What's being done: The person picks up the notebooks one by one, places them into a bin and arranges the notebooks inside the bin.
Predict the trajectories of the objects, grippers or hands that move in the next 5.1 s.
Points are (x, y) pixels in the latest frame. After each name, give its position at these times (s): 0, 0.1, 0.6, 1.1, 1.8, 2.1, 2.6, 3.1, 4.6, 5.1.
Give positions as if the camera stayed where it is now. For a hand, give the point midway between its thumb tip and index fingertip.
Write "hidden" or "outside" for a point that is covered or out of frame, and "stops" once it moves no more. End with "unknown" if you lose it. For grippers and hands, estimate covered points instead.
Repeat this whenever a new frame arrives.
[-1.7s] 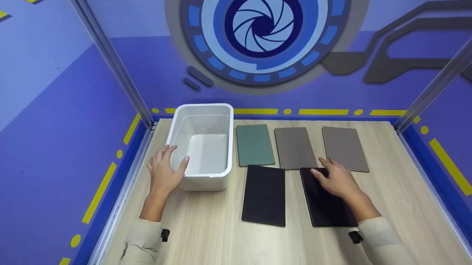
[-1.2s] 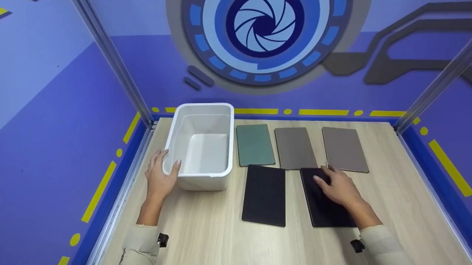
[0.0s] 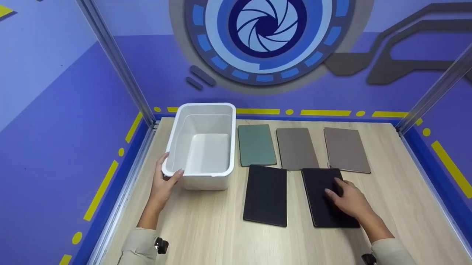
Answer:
right hand: (333, 187) (332, 187) (334, 194) (337, 196) (336, 195) (336, 196) (338, 195) (338, 195) (344, 195) (344, 195)

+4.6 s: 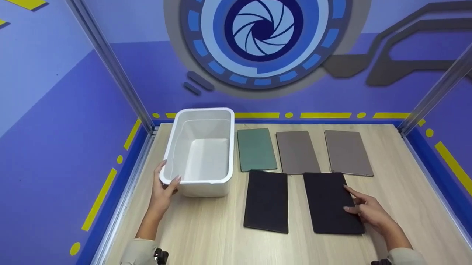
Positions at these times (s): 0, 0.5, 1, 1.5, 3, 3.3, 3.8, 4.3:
black notebook: (331, 203) (332, 203) (331, 203) (330, 203) (332, 183) (330, 182) stops
right hand: (346, 199) (347, 199) (346, 199) (346, 198) (353, 180) stops

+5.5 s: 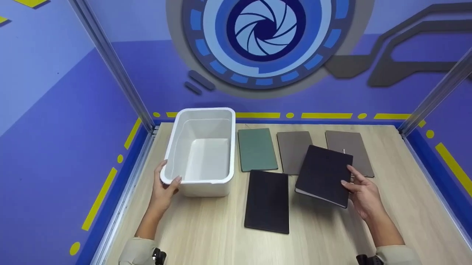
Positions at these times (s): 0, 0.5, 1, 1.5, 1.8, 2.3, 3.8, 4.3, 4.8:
black notebook: (325, 175) (324, 172) (322, 168) (315, 166) (311, 165) (301, 162) (281, 151) (270, 151) (261, 150)
right hand: (347, 175) (346, 171) (343, 168) (336, 166) (332, 165) (323, 161) (303, 152) (292, 151) (282, 149)

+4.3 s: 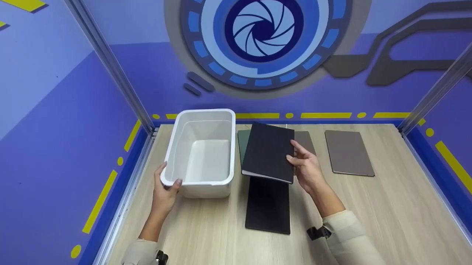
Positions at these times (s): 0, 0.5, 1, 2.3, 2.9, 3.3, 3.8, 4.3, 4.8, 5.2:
black notebook: (270, 152) (260, 150) (250, 149) (222, 151) (211, 148) (205, 148) (202, 146) (202, 152) (212, 160) (212, 160)
right hand: (292, 151) (282, 149) (272, 148) (244, 146) (233, 143) (226, 142) (222, 139) (217, 141) (218, 140) (235, 134)

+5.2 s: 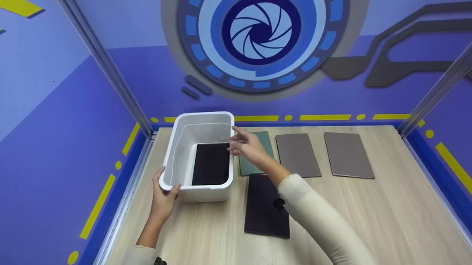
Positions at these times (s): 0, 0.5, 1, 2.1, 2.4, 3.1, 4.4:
right hand: (234, 137) (275, 153) (288, 178) (278, 205) (278, 205) (279, 204) (283, 200)

